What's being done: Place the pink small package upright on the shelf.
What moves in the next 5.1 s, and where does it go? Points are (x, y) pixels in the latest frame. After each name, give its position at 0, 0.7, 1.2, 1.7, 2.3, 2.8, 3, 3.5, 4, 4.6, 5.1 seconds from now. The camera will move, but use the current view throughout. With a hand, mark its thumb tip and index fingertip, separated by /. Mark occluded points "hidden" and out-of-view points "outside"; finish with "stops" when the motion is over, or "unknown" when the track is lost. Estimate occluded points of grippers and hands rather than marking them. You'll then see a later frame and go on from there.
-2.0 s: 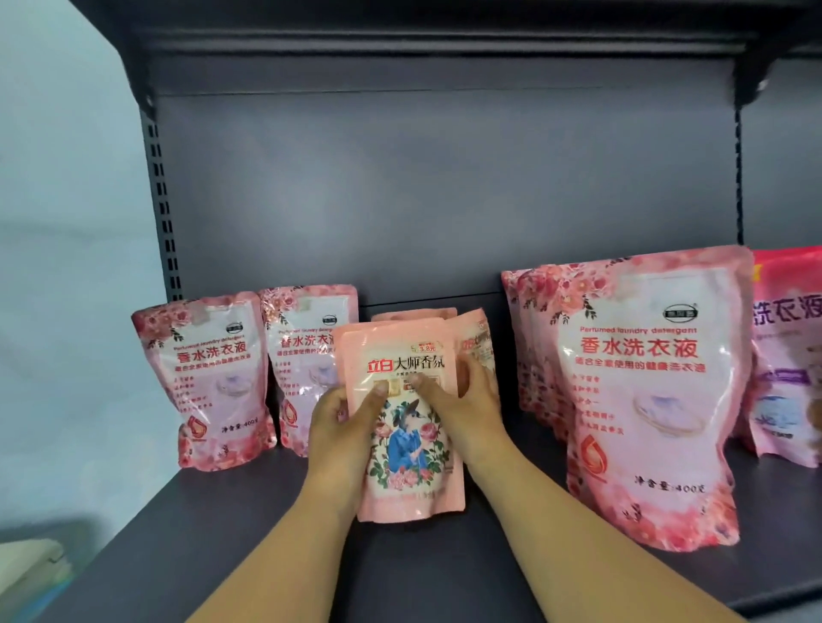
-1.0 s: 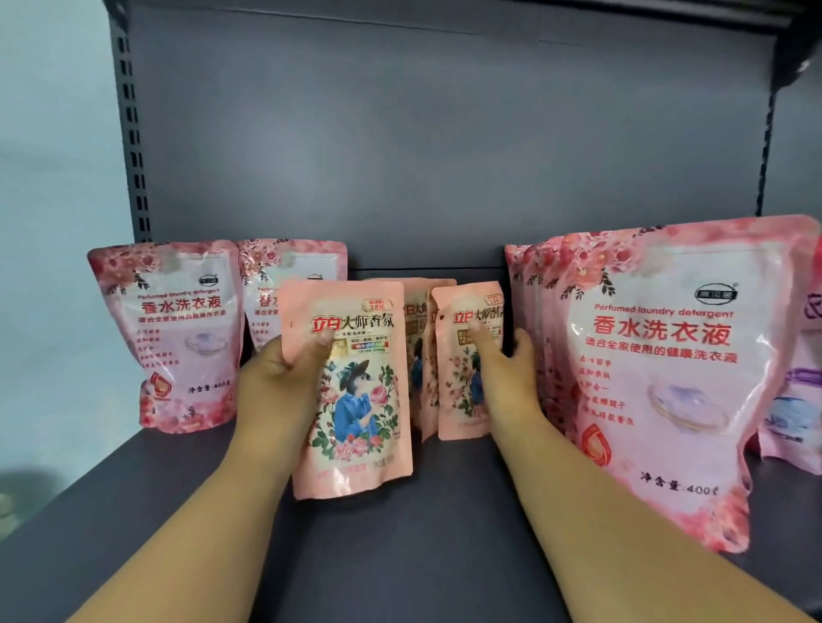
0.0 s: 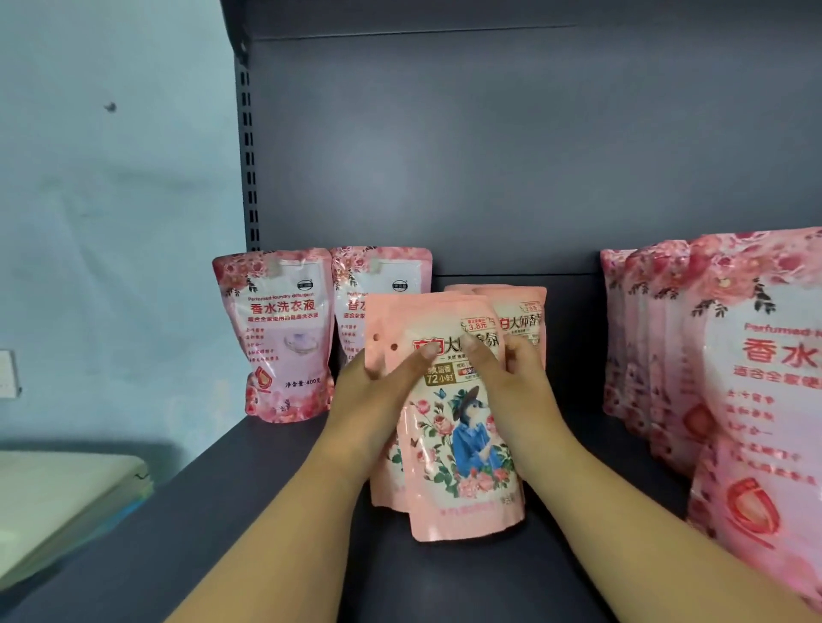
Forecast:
small peach-pink detergent pouch: (385, 398) (202, 393) (193, 416) (200, 404) (180, 411) hidden hidden hidden hidden hidden hidden
small peach-pink detergent pouch: (456, 417) (288, 410) (296, 429) (295, 423) (281, 424) stops
small peach-pink detergent pouch: (520, 328) (520, 328) (520, 328) (520, 328) (520, 328) (517, 377) (528, 384) (456, 353) (428, 350) (443, 389) (357, 547)
small peach-pink detergent pouch: hidden (451, 350) (451, 350) (451, 350) (451, 350) (451, 350) (466, 352) (499, 356) (489, 353) (547, 385) (642, 436)
small peach-pink detergent pouch: hidden hidden hidden hidden hidden hidden hidden hidden (436, 346) (502, 374) (518, 397)
left hand: (436, 344)/(432, 340) (276, 335)/(279, 339) (266, 380)/(249, 348) (262, 370)/(264, 340) (487, 557)/(450, 514) (513, 430)/(471, 419) (481, 355)/(434, 385) (433, 348)/(431, 343) (413, 337)/(406, 335) (429, 373)/(418, 377) (341, 469)/(341, 471)
right hand: (458, 331)/(469, 338) (310, 322)/(319, 329) (325, 335)/(308, 335) (313, 325)/(341, 300) (481, 402)/(490, 436) (527, 345)/(516, 371) (545, 342)/(520, 367) (535, 347)/(533, 364) (490, 339)/(496, 352) (551, 363)/(553, 371) (627, 389)/(652, 390)

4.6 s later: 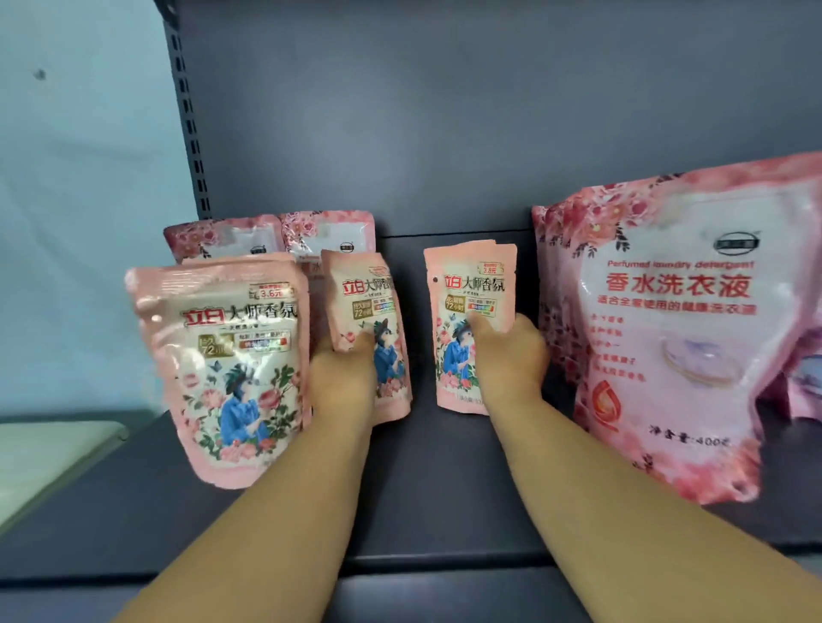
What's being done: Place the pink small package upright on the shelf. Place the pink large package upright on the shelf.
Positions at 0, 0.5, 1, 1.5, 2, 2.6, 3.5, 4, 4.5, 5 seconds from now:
small peach-pink detergent pouch: (369, 334) (271, 419) (216, 391) (222, 387) (153, 400) (113, 342) hidden hidden hidden hidden
small peach-pink detergent pouch: (473, 328) (507, 350) (410, 385) (390, 378) (350, 386) (258, 385) (212, 397) stops
small peach-pink detergent pouch: (434, 321) (419, 324) (325, 361) (312, 359) (266, 349) (182, 357) hidden hidden hidden hidden
large pink floral detergent pouch: (687, 328) (687, 328) (687, 328) (687, 328) (687, 328) (687, 328) (687, 328) (632, 342) (464, 304) (471, 281)
left hand: (365, 324)/(359, 330) (262, 396)/(262, 397) (254, 432)/(184, 393) (240, 423)/(206, 392) (141, 404)/(129, 341) (211, 382)/(193, 352) (437, 467)/(421, 407) (603, 334)/(624, 357) (455, 304)/(434, 332) (468, 292)/(451, 312)
right hand: (474, 307)/(479, 316) (501, 317)/(514, 314) (403, 341)/(410, 334) (390, 330)/(392, 335) (346, 332)/(346, 341) (268, 321)/(280, 339) (547, 410)/(557, 387) (680, 351)/(638, 349) (490, 312)/(472, 323) (499, 287)/(493, 307)

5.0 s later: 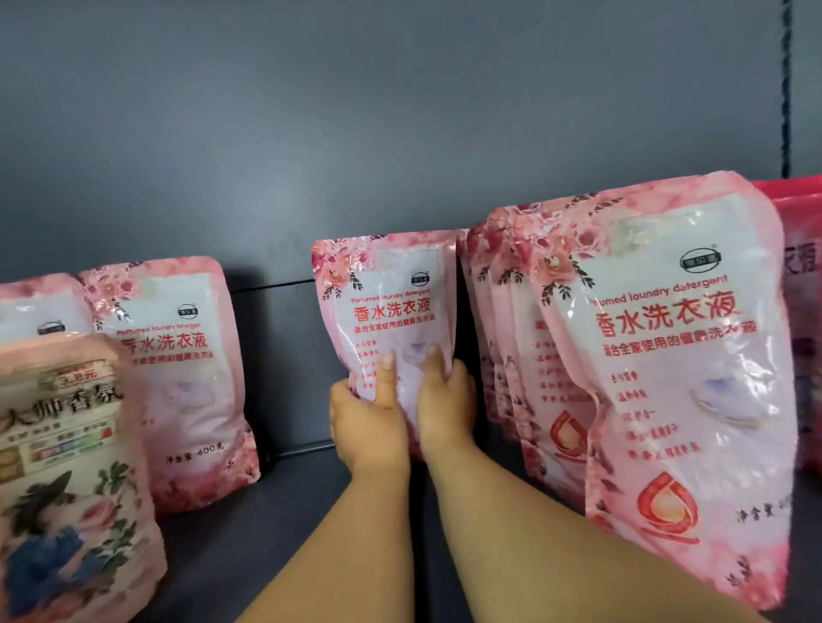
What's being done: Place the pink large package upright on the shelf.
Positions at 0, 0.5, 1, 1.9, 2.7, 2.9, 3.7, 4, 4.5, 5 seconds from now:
large pink floral detergent pouch: (180, 382) (180, 382) (180, 382) (287, 389) (383, 363) (388, 361) (404, 374) (404, 374) (404, 374) hidden
large pink floral detergent pouch: (39, 311) (39, 311) (39, 311) (39, 311) (39, 311) (39, 311) (39, 311) (39, 311) (27, 346) (10, 203)
left hand: (385, 353)/(369, 381) (378, 344)/(361, 371) (261, 614)/(269, 595) (219, 547)/(249, 559) (366, 376)/(338, 413) (371, 373)/(346, 410) (256, 319)/(286, 352) outside outside outside
right hand: (428, 341)/(426, 364) (417, 337)/(427, 359) (261, 384)/(283, 383) (305, 427)/(313, 421) (411, 355)/(440, 370) (422, 352)/(441, 377) (346, 329)/(352, 378) (91, 225)/(142, 297) (21, 266)/(108, 275) outside/(13, 73)

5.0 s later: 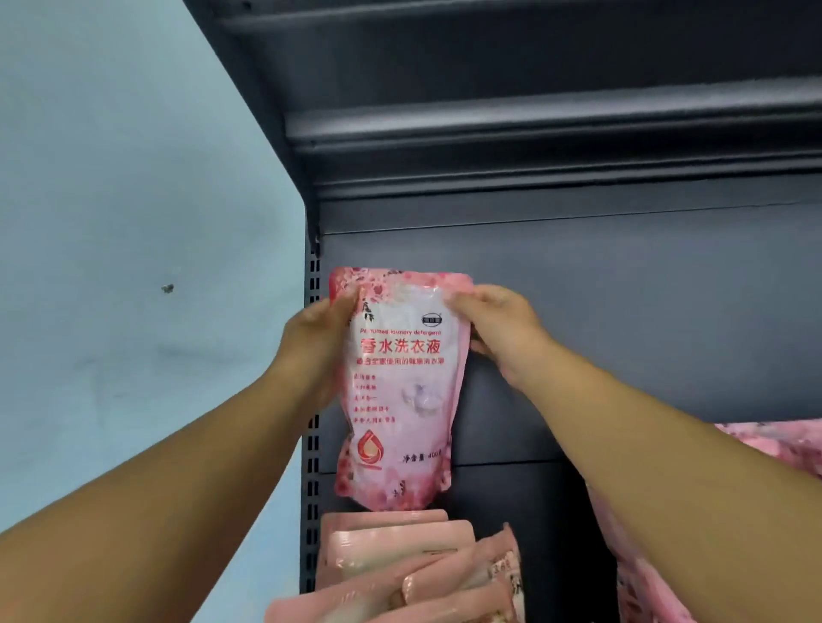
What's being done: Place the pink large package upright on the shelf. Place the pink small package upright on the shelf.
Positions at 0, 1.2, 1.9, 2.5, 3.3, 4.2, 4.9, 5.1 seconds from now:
large pink floral detergent pouch: (399, 385) outside outside outside outside stops
left hand: (361, 283)/(379, 311) (785, 606)/(784, 621) (730, 567)/(764, 594) (760, 586)/outside outside (487, 601)/outside (357, 621)/outside outside
right hand: (435, 298)/(442, 307) outside outside/(753, 591) outside/(798, 610) outside outside (617, 602)/(596, 607) (662, 598)/(656, 601)

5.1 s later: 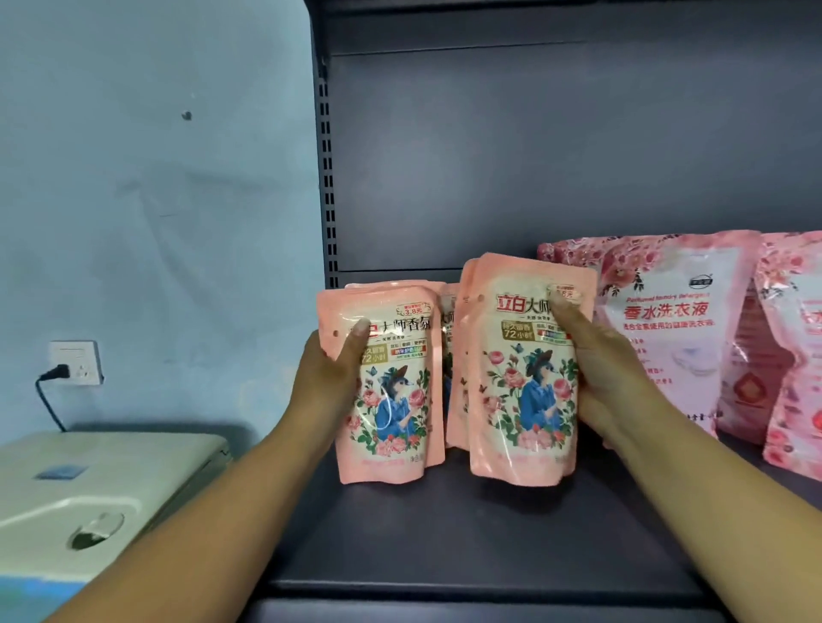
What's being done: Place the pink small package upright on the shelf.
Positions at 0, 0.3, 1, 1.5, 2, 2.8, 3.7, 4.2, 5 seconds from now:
small peach-pink detergent pouch: (529, 370) (458, 374) (451, 372) (450, 357) (497, 374) (512, 350) (486, 334) (493, 336) hidden
small peach-pink detergent pouch: (462, 360) (401, 381) (392, 385) (387, 374) (404, 374) (416, 375) (416, 375) (416, 375) (506, 356)
small peach-pink detergent pouch: (385, 385) (365, 385) (351, 386) (330, 363) (336, 362) (364, 374) stops
left hand: (365, 314)/(380, 330) (357, 309)/(351, 313) (380, 327)/(366, 327) (346, 318)/(340, 326) (365, 323)/(307, 299) (505, 507)/(490, 447) (494, 483)/(495, 452) (409, 409)/(362, 415) (517, 478)/(515, 432)
right hand: (542, 296)/(539, 298) (473, 309)/(467, 329) (472, 312)/(457, 335) (462, 303)/(449, 332) (511, 327)/(504, 333) (505, 369)/(523, 363) (483, 350)/(503, 346) (477, 320)/(477, 351) (499, 362)/(505, 354)

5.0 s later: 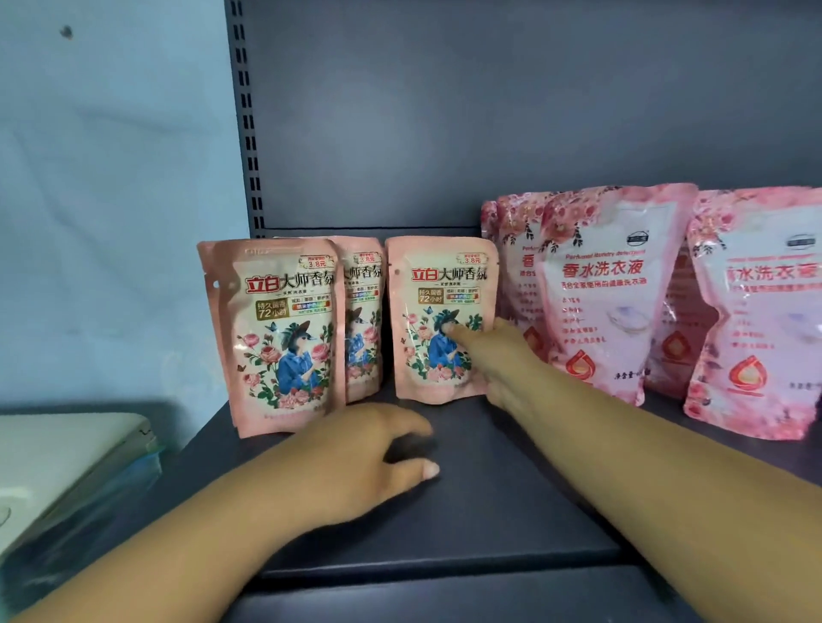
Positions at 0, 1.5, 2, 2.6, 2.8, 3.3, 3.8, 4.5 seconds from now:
small peach-pink detergent pouch: (362, 319) (362, 319) (293, 318) (334, 327) (318, 343) (333, 354) (464, 341) (451, 335)
small peach-pink detergent pouch: hidden hidden (245, 300) (245, 300) (245, 300) (245, 300) (245, 300) (290, 367)
small peach-pink detergent pouch: (280, 334) (293, 342) (382, 349) (454, 321) (448, 316) (438, 322) (395, 317) (395, 317)
left hand: (447, 446)/(449, 398) (275, 346)/(261, 366) (334, 374)/(300, 376) (336, 344)/(331, 349) (313, 359)/(315, 349) (350, 408)/(351, 372) (326, 316)/(309, 313) (294, 405)/(305, 376)
right hand: (438, 326)/(446, 319) (364, 315)/(388, 306) (392, 356)/(388, 342) (454, 326)/(455, 308) (441, 341)/(443, 316) (442, 339)/(452, 333) (465, 352)/(467, 324) (463, 333)/(454, 332)

